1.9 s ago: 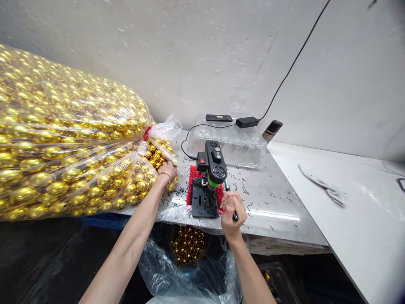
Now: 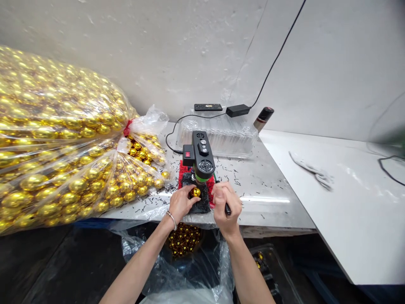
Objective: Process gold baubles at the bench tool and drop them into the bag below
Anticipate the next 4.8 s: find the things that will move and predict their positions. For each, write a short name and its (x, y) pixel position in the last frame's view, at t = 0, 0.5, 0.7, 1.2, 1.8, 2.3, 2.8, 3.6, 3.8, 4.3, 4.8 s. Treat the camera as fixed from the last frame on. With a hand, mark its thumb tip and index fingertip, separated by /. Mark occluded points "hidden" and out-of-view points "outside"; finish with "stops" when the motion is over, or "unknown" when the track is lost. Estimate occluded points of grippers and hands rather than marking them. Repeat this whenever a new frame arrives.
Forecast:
drill press lever with black grip: (227, 207) (218, 215) (217, 215) (229, 205) (225, 209) (224, 211) (224, 212) (218, 215) (218, 216) (230, 205) (224, 211)
gold bauble: (196, 193) (197, 192) (197, 192) (193, 205) hidden hidden hidden hidden hidden hidden hidden
gold bauble: hidden hidden hidden hidden (178, 228) (183, 191) (194, 192) (197, 193) (198, 193) (194, 193) hidden
left hand: (199, 197)/(198, 187) (202, 197)/(199, 189) (202, 196)/(199, 189) (199, 211)/(196, 202) (183, 233)/(183, 223) (190, 192)/(188, 186) (198, 195)/(196, 186) (201, 196)/(198, 188) (201, 196)/(198, 188) (200, 197)/(196, 187) (165, 179)/(168, 174)
right hand: (219, 192)/(213, 204) (214, 205)/(208, 210) (214, 206)/(207, 210) (222, 189)/(215, 203) (219, 194)/(213, 208) (218, 195)/(212, 208) (216, 197)/(211, 208) (214, 205)/(208, 210) (215, 206)/(208, 210) (221, 190)/(216, 203) (218, 195)/(213, 208)

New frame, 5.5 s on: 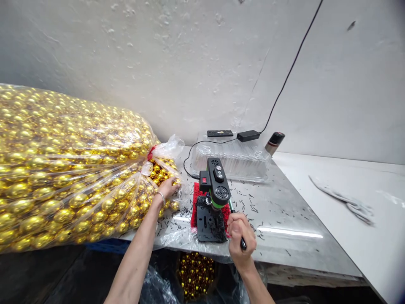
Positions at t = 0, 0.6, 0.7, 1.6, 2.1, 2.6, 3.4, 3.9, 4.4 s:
drill press lever with black grip: (242, 242) (242, 242) (242, 243) (242, 242) (243, 243) (238, 246) (250, 234) (244, 241) (243, 241)
gold bauble: hidden hidden (174, 182) (208, 215) (212, 218) (213, 218) (210, 219) hidden hidden
gold bauble: hidden hidden (166, 193) hidden hidden hidden hidden (196, 299) (200, 222)
left hand: (180, 184)/(180, 182) (179, 179)/(177, 177) (175, 181)/(177, 179) (212, 220)/(209, 209) (216, 223)/(214, 213) (216, 223)/(214, 215) (215, 225)/(212, 215) (202, 285)/(203, 281) (200, 216)/(202, 214)
right hand: (235, 224)/(231, 238) (235, 225)/(232, 239) (234, 225)/(231, 239) (234, 225)/(230, 237) (234, 226)/(229, 237) (233, 233)/(227, 239) (240, 216)/(235, 232) (235, 223)/(231, 236) (235, 224)/(231, 237)

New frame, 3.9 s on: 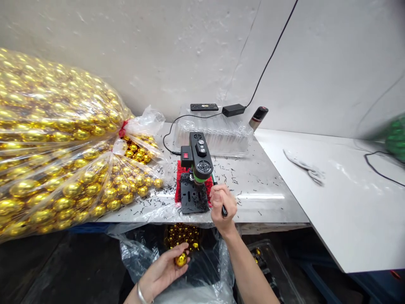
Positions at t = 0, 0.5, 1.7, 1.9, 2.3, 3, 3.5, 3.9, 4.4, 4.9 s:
drill press lever with black grip: (223, 209) (223, 210) (217, 214) (212, 212) (229, 202) (224, 209) stops
gold bauble: (181, 259) (183, 197) (196, 191) (195, 191) (192, 196) hidden hidden hidden hidden hidden
gold bauble: hidden hidden hidden hidden hidden hidden hidden (155, 167) (184, 194) (191, 190)
gold bauble: hidden hidden hidden hidden hidden hidden hidden (150, 175) (178, 203) hidden
left hand: (186, 248)/(188, 245) (183, 192)/(185, 190) (198, 194)/(197, 187) (197, 194)/(197, 187) (196, 200)/(193, 191) (162, 167)/(157, 161) (163, 168)/(164, 163) (155, 162)/(157, 161) (186, 187)/(181, 188) (195, 194)/(193, 184)
right hand: (216, 194)/(212, 207) (216, 195)/(212, 207) (215, 205)/(208, 209) (210, 205)/(205, 210) (221, 187)/(215, 202) (217, 194)/(211, 206) stops

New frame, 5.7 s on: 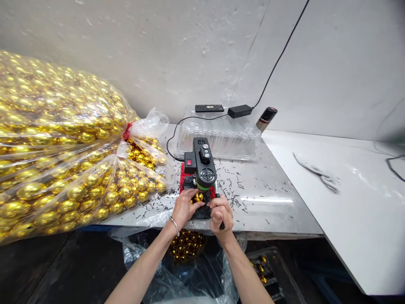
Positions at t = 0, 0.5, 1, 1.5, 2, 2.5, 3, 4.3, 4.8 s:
drill press lever with black grip: (221, 224) (228, 221) (229, 219) (227, 220) (228, 222) (228, 222) (222, 223) (229, 220) (227, 221)
gold bauble: (199, 198) (199, 196) (190, 245) hidden hidden hidden hidden hidden hidden
gold bauble: hidden hidden (181, 265) (180, 207) (193, 194) (197, 197) (199, 197) hidden hidden
left hand: (202, 201)/(200, 192) (203, 200)/(201, 191) (188, 238)/(191, 250) (189, 208)/(186, 199) (196, 196)/(194, 188) (201, 201)/(199, 193) (202, 200)/(199, 192) (166, 166)/(166, 164) (175, 163)/(168, 165)
right hand: (219, 213)/(211, 216) (223, 206)/(217, 217) (222, 202)/(216, 215) (221, 204)/(215, 216) (220, 205)/(213, 215) (220, 205)/(214, 216) (218, 213)/(211, 217) (222, 203)/(216, 216) (221, 204)/(215, 217)

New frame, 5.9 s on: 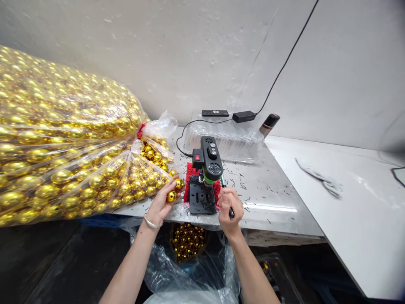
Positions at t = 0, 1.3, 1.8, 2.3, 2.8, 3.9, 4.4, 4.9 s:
drill press lever with black grip: (231, 211) (225, 216) (238, 204) (233, 209) (231, 211) (230, 213) (219, 214) (235, 209)
gold bauble: (179, 184) (203, 194) (202, 196) hidden hidden hidden hidden hidden
gold bauble: (171, 197) hidden hidden (184, 252) (187, 195) (203, 193) (203, 195) (202, 219)
left hand: (177, 183)/(179, 176) (205, 198)/(202, 189) (206, 201)/(202, 192) (191, 241)/(192, 238) (196, 196)/(195, 188) (205, 196)/(204, 189) (206, 197)/(204, 190) (207, 225)/(204, 211)
right hand: (225, 197)/(219, 209) (223, 206)/(216, 210) (229, 191)/(225, 204) (227, 193)/(222, 206) (225, 196)/(220, 208) (224, 200)/(218, 208) (219, 207)/(213, 211) (228, 193)/(223, 206)

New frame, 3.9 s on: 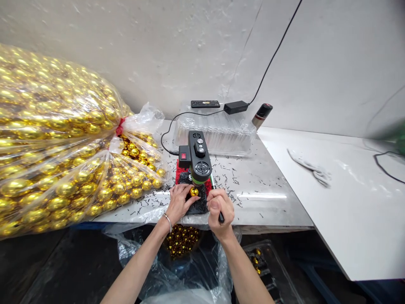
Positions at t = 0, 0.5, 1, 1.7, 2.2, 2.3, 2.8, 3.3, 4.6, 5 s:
drill press lever with black grip: (220, 216) (209, 216) (224, 213) (221, 214) (220, 215) (220, 215) (219, 215) (219, 216) (216, 218) (216, 218)
gold bauble: (194, 192) (194, 193) (193, 220) hidden hidden hidden hidden hidden hidden hidden
gold bauble: hidden hidden hidden hidden hidden hidden (184, 192) (191, 191) (194, 192) (195, 193)
left hand: (196, 195)/(194, 187) (197, 196)/(195, 188) (198, 226)/(194, 211) (164, 176)/(159, 173) (158, 157)/(158, 159) (150, 157)/(153, 157) (184, 190)/(186, 185) (193, 195)/(192, 186) (197, 198)/(195, 192) (197, 197)/(195, 191)
right hand: (213, 202)/(208, 212) (208, 208)/(203, 213) (217, 196)/(212, 210) (215, 198)/(211, 212) (215, 200)/(210, 214) (215, 200)/(210, 213) (213, 200)/(209, 213) (213, 201)/(208, 213) (212, 206)/(206, 212) (212, 207)/(206, 211)

